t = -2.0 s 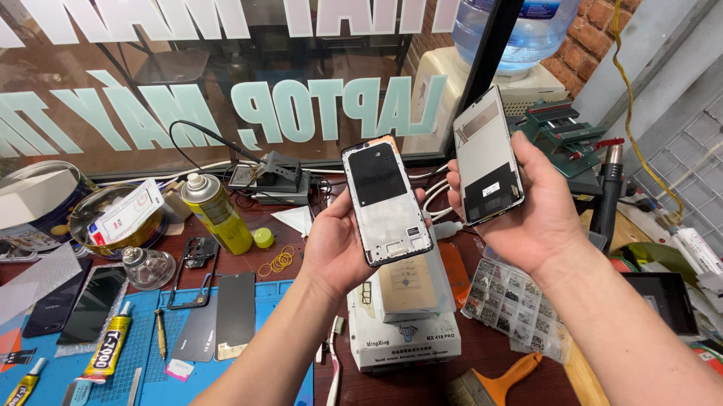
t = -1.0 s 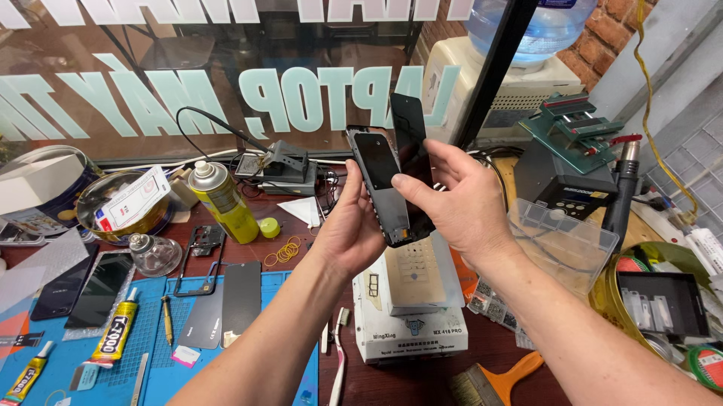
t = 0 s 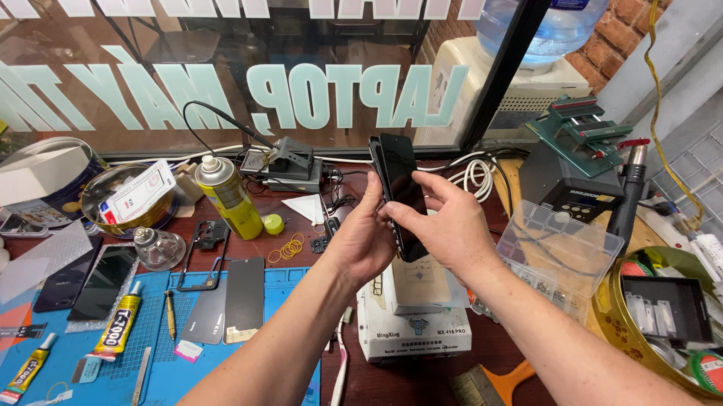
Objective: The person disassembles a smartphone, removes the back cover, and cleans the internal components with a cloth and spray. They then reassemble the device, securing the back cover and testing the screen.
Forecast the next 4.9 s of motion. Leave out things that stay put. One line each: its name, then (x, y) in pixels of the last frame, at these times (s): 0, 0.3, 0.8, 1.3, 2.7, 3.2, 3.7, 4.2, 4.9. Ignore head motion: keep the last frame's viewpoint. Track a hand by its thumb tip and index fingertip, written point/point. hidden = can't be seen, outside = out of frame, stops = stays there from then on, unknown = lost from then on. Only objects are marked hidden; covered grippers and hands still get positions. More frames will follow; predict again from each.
smartphone body with exposed internals: (384, 194) (396, 200) (399, 202) (400, 211) (403, 209) (411, 204) (396, 199) (397, 199) (411, 169)
left hand: (367, 174)/(412, 183) (371, 175)/(414, 182) (374, 178)/(414, 183) (368, 186)/(406, 195) (400, 208)/(402, 202) (408, 210)/(409, 204) (396, 197)/(399, 202) (400, 205)/(400, 205) (360, 164)/(395, 185)
right hand: (390, 210)/(416, 174) (389, 213)/(412, 178) (389, 212)/(413, 179) (415, 204)/(427, 182) (424, 217)/(419, 216) (433, 209)/(425, 207) (426, 215)/(412, 204) (423, 223)/(414, 201) (445, 189)/(427, 195)

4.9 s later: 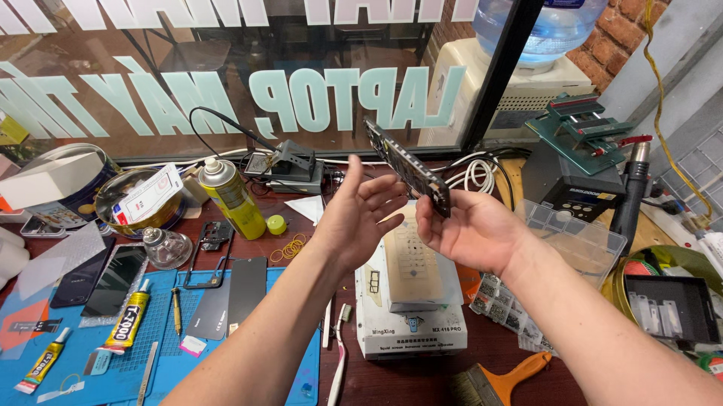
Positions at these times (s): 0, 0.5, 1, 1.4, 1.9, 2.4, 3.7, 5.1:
smartphone body with exposed internals: (408, 167) (390, 195) (387, 193) (388, 195) stops
left hand: (358, 162)/(393, 183) (384, 194)/(384, 187) (386, 194)/(383, 190) (389, 196)/(386, 191) stops
right hand: (441, 186)/(424, 192) (450, 211)/(432, 204) (443, 212)/(429, 207) (443, 212)/(433, 207) (443, 212)/(433, 207) (444, 212)/(433, 207) (445, 215)/(436, 211) (440, 221)/(433, 216)

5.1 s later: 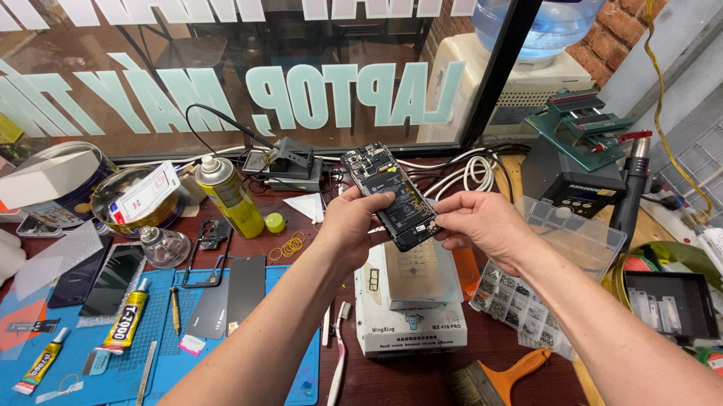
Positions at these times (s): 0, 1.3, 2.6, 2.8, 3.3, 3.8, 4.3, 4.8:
smartphone body with exposed internals: (391, 195) (388, 200) (365, 216) (358, 207) (238, 264) (199, 243) (187, 220) (183, 214)
black phone screen panel: hidden hidden hidden hidden (238, 264) (199, 243) (187, 220) (183, 214)
small white cleaning cloth: hidden (284, 341) (284, 341) (284, 341) (284, 341) (284, 312) (239, 255) (178, 178)
left hand: (391, 197)/(391, 188) (385, 207)/(389, 196) (359, 223)/(363, 213) (350, 206)/(345, 209) (247, 248)/(254, 245) (198, 234)/(212, 233) (182, 215)/(202, 212) (179, 204)/(195, 201)
right hand: (440, 218)/(433, 213) (408, 187)/(397, 186) (381, 194)/(377, 197) (359, 207)/(360, 198) (311, 248)/(308, 235) (303, 301)/(305, 296) (214, 217)/(216, 216) (216, 173)/(221, 163)

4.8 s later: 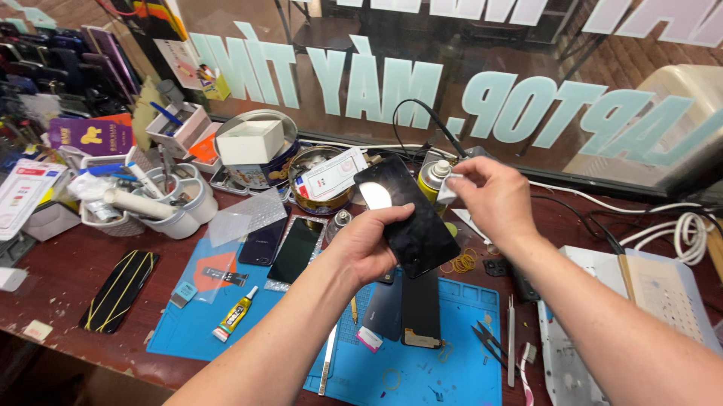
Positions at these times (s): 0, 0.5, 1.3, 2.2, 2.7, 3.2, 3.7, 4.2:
smartphone body with exposed internals: (407, 217) (403, 213) (432, 228) (471, 247) (425, 202) (427, 192) (388, 189) (374, 198)
black phone screen panel: (407, 217) (403, 213) (432, 228) (471, 247) (425, 202) (427, 192) (388, 189) (374, 198)
small white cleaning cloth: (448, 188) (441, 172) (432, 205) (444, 199) (459, 242) (485, 213) (468, 225) (439, 163)
left hand: (408, 205)/(419, 206) (378, 179)/(403, 186) (384, 176)/(431, 190) (468, 227)/(477, 212) (420, 185)/(435, 181) (428, 180)/(437, 172) (384, 182)/(393, 175) (369, 190)/(383, 189)
right hand: (449, 182)/(453, 172) (440, 165)/(442, 159) (426, 197)/(424, 190) (445, 190)/(443, 184) (465, 232)/(466, 226) (478, 199)/(479, 193) (471, 214)/(473, 210) (443, 157)/(441, 151)

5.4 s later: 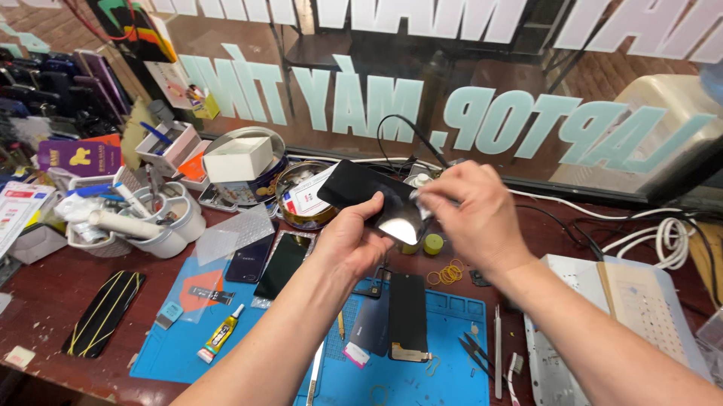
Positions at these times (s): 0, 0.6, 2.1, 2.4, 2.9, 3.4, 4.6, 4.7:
smartphone body with exposed internals: (374, 203) (407, 206) (414, 221) (417, 217) (441, 260) (444, 279) hidden hidden
black phone screen panel: (374, 203) (407, 206) (414, 221) (417, 217) (441, 260) (444, 279) (410, 203) (411, 202)
small white cleaning cloth: (420, 204) (456, 217) (501, 246) (470, 231) (423, 193) (406, 212) hidden hidden
left hand: (378, 193)/(391, 194) (409, 197)/(419, 201) (415, 212)/(424, 213) (420, 208)/(429, 206) (445, 262)/(451, 247) (448, 276)/(453, 265) (392, 188)/(445, 200) (392, 190)/(440, 199)
right hand: (426, 198)/(426, 194) (448, 218)/(449, 216) (506, 239)/(500, 231) (470, 224)/(468, 221) (423, 191)/(423, 185) (412, 210)/(412, 202) (410, 219)/(410, 215) (410, 223)/(410, 219)

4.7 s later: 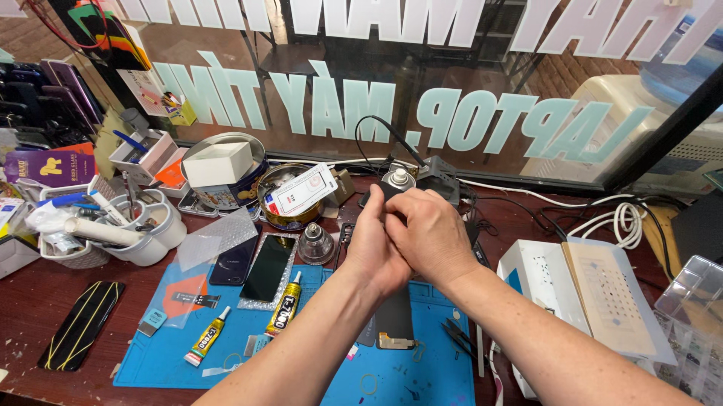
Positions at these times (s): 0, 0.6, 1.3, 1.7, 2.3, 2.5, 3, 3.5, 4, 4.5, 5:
smartphone body with exposed internals: hidden (392, 206) (378, 196) (386, 197) (398, 201) (399, 206) (407, 219) (446, 262) (438, 271) (431, 267) (420, 235)
black phone screen panel: (391, 197) (392, 206) (378, 196) (386, 197) (398, 201) (399, 206) (407, 219) (446, 262) (438, 271) (431, 267) (420, 235)
small white cleaning cloth: hidden (416, 230) (419, 217) (438, 215) (437, 191) (406, 210) (405, 234) (398, 212) (400, 205) (409, 204) (428, 198)
left hand: (373, 186)/(417, 192) (363, 198)/(391, 196) (372, 194)/(384, 194) (378, 192)/(391, 192) (390, 191)/(406, 191) (378, 180)/(410, 195) (381, 187)/(417, 208) (434, 240)/(444, 244) (431, 253)/(436, 255) (426, 254)/(434, 254) (415, 226)/(423, 228)
right hand: (391, 216)/(391, 213) (422, 239)/(423, 230) (431, 220)/(429, 212) (437, 204)/(436, 200) (443, 184)/(444, 176) (411, 210)/(410, 204) (412, 234)/(408, 228) (402, 207)/(402, 202) (401, 202)/(398, 195) (411, 193)/(410, 189) (433, 192)/(435, 191)

